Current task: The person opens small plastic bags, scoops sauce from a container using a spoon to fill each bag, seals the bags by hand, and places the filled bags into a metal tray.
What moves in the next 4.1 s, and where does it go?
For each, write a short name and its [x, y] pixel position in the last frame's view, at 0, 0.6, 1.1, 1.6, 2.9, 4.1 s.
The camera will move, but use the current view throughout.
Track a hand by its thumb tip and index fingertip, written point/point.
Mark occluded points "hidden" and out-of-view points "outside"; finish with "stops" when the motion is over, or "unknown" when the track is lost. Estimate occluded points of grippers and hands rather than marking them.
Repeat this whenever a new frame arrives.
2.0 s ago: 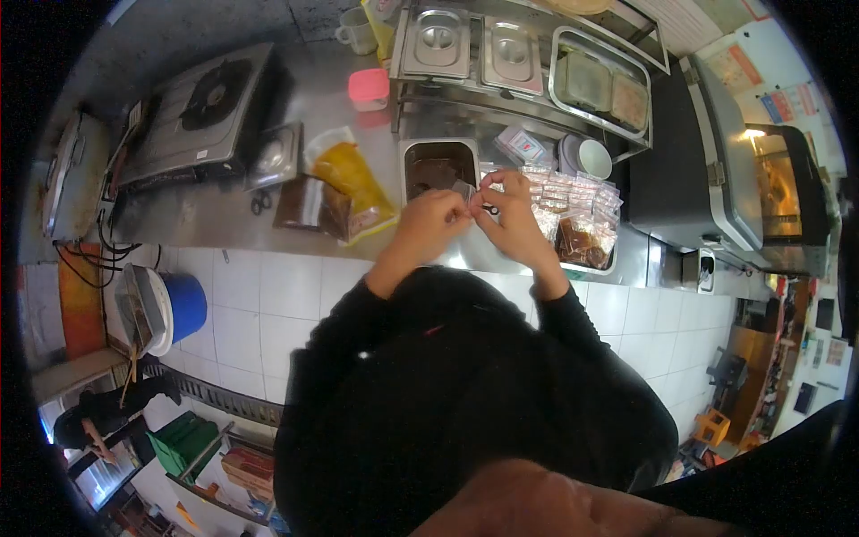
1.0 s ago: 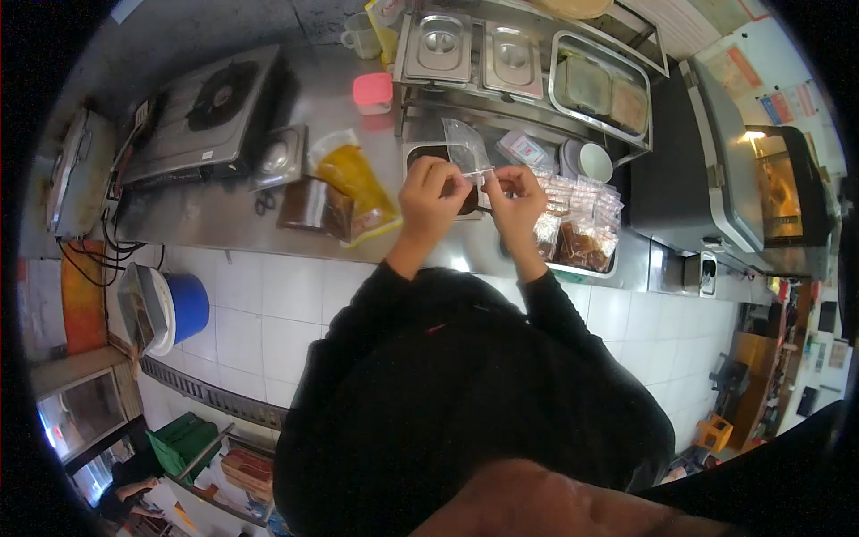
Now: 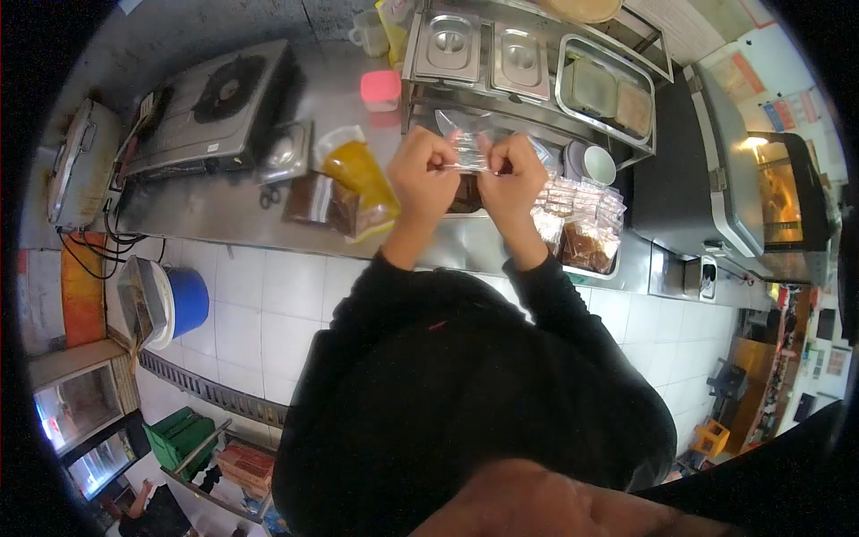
small clear zip bag: [466, 142] [447, 187] [355, 205] [352, 205] [460, 167] [457, 183]
black long-handled spoon: hidden hidden [449, 185] [457, 200] [497, 159] [468, 214]
left hand: [450, 145]/[450, 151] [462, 201]/[450, 162] [375, 209]/[360, 190] [371, 209]/[356, 191] [473, 173]/[458, 151] [451, 184]/[453, 172]
right hand: [480, 146]/[494, 162] [447, 178]/[471, 185] [464, 185]/[469, 179] [468, 198]/[470, 195] [541, 165]/[537, 160] [468, 180]/[463, 180]

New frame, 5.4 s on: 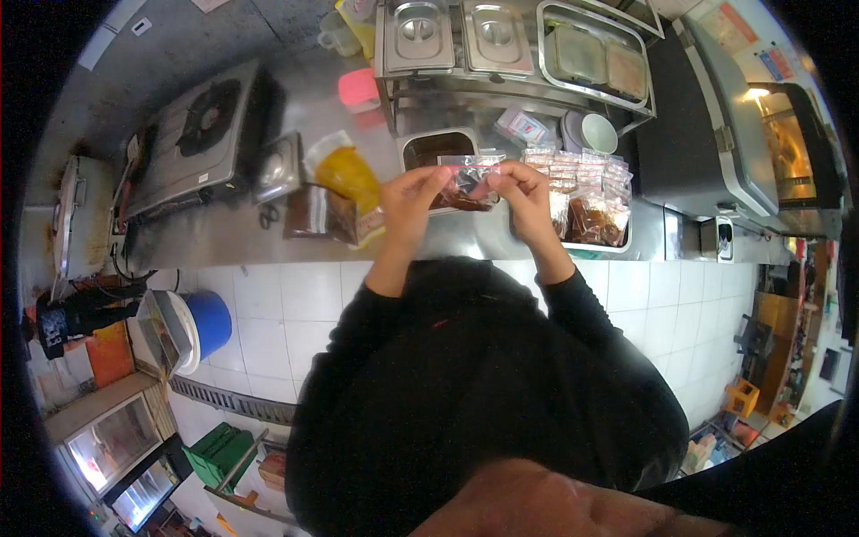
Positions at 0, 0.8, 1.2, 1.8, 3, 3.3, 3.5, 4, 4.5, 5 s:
small clear zip bag: [468, 183] [476, 196] [475, 204] [550, 213] hidden hidden hidden hidden hidden hidden
small clear zip bag: hidden hidden hidden hidden [474, 181] [469, 181] [470, 183] [458, 189] [456, 159] [463, 174]
left hand: [446, 173]/[451, 171] [462, 195]/[460, 193] [467, 203]/[454, 206] [517, 191]/[511, 155] [453, 193]/[457, 185] [464, 195]/[465, 188] [465, 198]/[464, 194] [471, 215]/[459, 217] [455, 179]/[447, 185] [443, 171]/[449, 172]
right hand: [490, 177]/[483, 179] [487, 192]/[487, 193] [485, 203]/[485, 201] [556, 201]/[552, 191] [509, 162]/[505, 162] [505, 166]/[501, 162] [497, 169]/[512, 156] [475, 202]/[477, 197] [476, 172]/[479, 166] [471, 159]/[466, 164]

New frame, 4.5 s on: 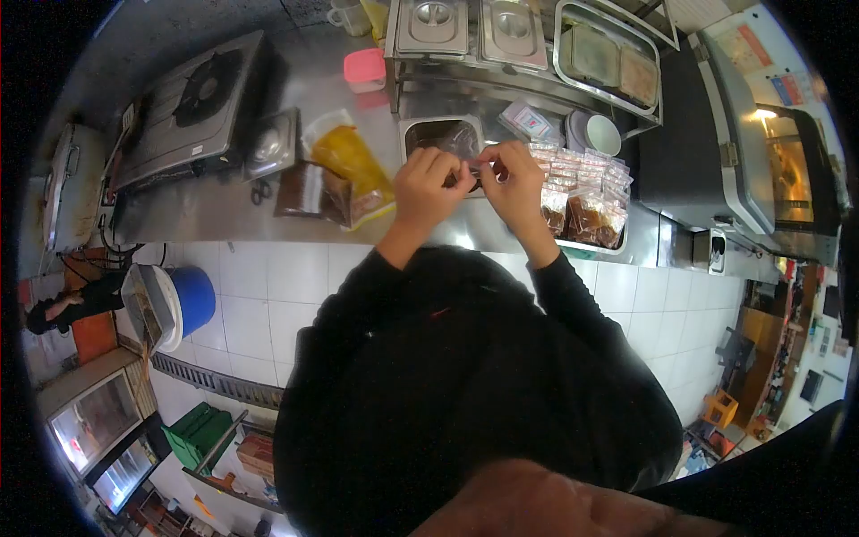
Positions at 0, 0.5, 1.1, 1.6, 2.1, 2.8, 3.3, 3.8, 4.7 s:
small clear zip bag: [463, 146] [469, 162] [467, 123] [444, 160] [401, 174] [348, 191] [392, 180] [456, 146] [444, 149]
black long-handled spoon: [477, 186] [477, 186] [477, 186] [477, 186] [477, 186] [450, 182] [477, 156] [493, 129] [483, 129]
left hand: [460, 166]/[452, 172] [449, 157]/[455, 159] [454, 145]/[454, 149] [438, 161]/[436, 151] [417, 183]/[403, 159] [365, 195]/[352, 175] [408, 189]/[397, 168] [469, 155]/[453, 129] [456, 160]/[443, 138]
right hand: [482, 161]/[486, 155] [479, 147]/[473, 152] [470, 139]/[488, 159] [453, 162]/[469, 167] [430, 159]/[447, 161] [465, 178]/[471, 177] [505, 158]/[504, 154] [537, 139]/[537, 132] [532, 144]/[525, 135]

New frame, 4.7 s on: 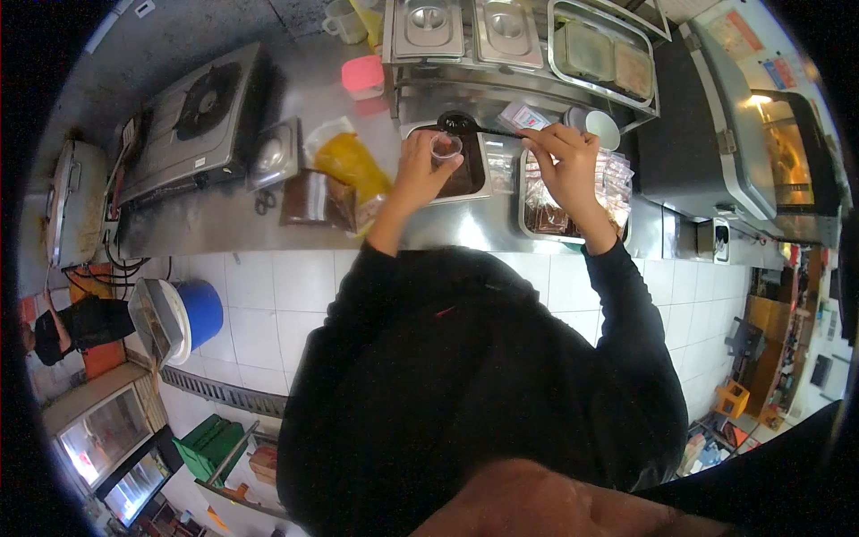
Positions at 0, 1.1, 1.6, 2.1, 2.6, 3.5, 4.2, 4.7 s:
small clear zip bag: [446, 150] [466, 189] [447, 192] [453, 182] [471, 168] [478, 181] [517, 187] [496, 199]
black long-handled spoon: [483, 129] hidden hidden hidden hidden hidden [477, 182] [477, 182]
left hand: [458, 161]/[444, 140] [459, 187]/[457, 191] [430, 165]/[419, 175] [463, 166]/[452, 167] [436, 154]/[432, 146] [473, 179]/[469, 176] [421, 164]/[421, 169] [492, 185]/[491, 189]
right hand: [532, 141]/[525, 132] [477, 181]/[477, 179] [462, 190]/[460, 176] [469, 171]/[467, 170] [489, 170]/[481, 168] [493, 183]/[489, 189] [550, 173]/[536, 183] [509, 202]/[504, 205]

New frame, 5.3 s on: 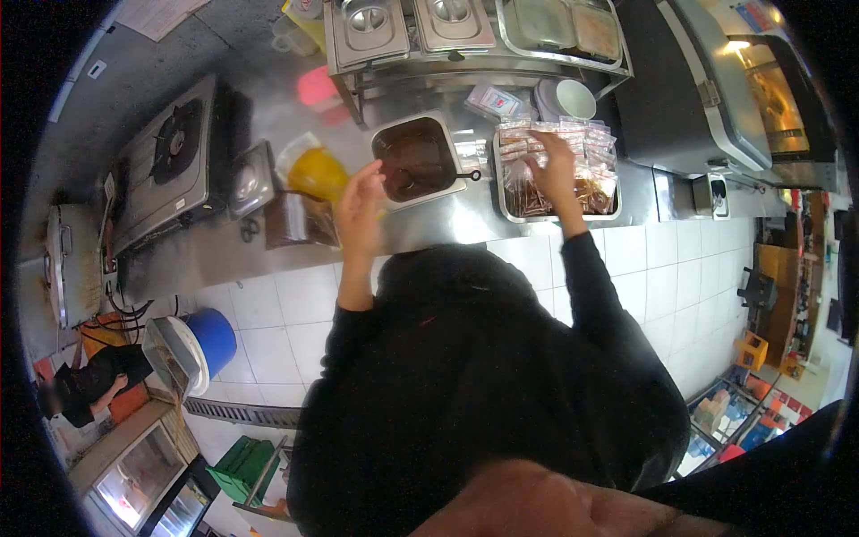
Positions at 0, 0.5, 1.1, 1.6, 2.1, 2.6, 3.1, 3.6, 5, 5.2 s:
small clear zip bag: hidden hidden [459, 177] [419, 157] [419, 163] [438, 163] [424, 145] [430, 142] [426, 155] [421, 177]
left hand: [374, 178]/[379, 165] [369, 194]/[374, 184] [439, 191]/[443, 184] [441, 198]/[427, 199] [438, 196]/[426, 194] [435, 181]/[425, 188] [448, 179]/[440, 185] [432, 167]/[424, 164] [406, 153]/[405, 149] [413, 171]/[412, 159]
right hand: [523, 158]/[525, 142] [477, 134]/[479, 133] [484, 185]/[487, 173] [441, 193]/[442, 181] [447, 184]/[448, 179] [454, 176]/[460, 174] [463, 162]/[469, 156] [458, 151]/[460, 160] [439, 148]/[445, 148] [425, 175]/[427, 171]

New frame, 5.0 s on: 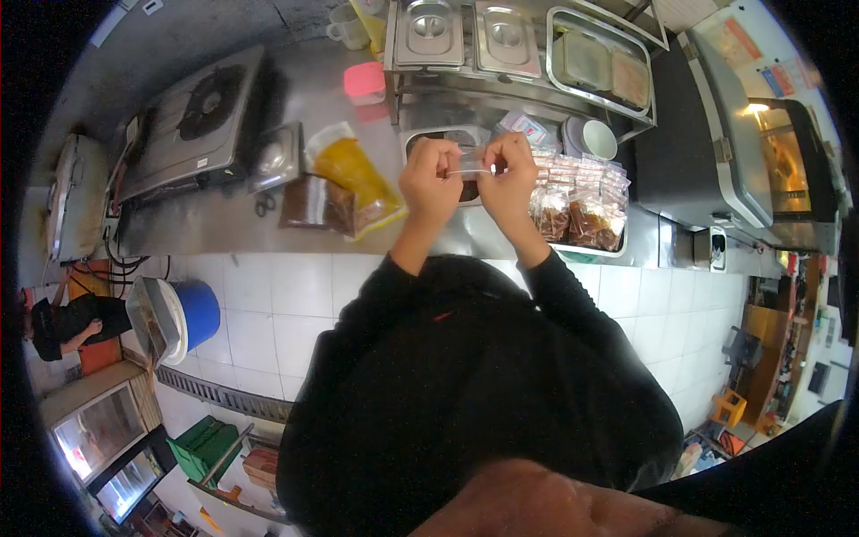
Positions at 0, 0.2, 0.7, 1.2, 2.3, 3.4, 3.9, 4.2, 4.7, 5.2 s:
small clear zip bag: [468, 161] [458, 181] [416, 189] [353, 202] [389, 192] [450, 159] [424, 163] [440, 172] [464, 190] [460, 193]
black long-handled spoon: hidden hidden hidden [445, 184] [476, 161] [484, 144] [480, 164] hidden hidden hidden
left hand: [450, 155]/[452, 150] [450, 174]/[453, 163] [430, 201]/[416, 172] [362, 201]/[354, 186] [401, 194]/[390, 176] [463, 160]/[445, 138] [430, 163]/[420, 152] [454, 176]/[441, 164] [453, 187]/[452, 167] [442, 173]/[448, 169]
right hand: [480, 157]/[487, 158] [462, 180]/[466, 176] [439, 184]/[450, 185] [463, 186]/[466, 180] [501, 162]/[501, 158] [529, 147]/[522, 142] [509, 172]/[507, 164] [456, 172]/[450, 173] [472, 181]/[471, 176] [472, 189]/[469, 186]

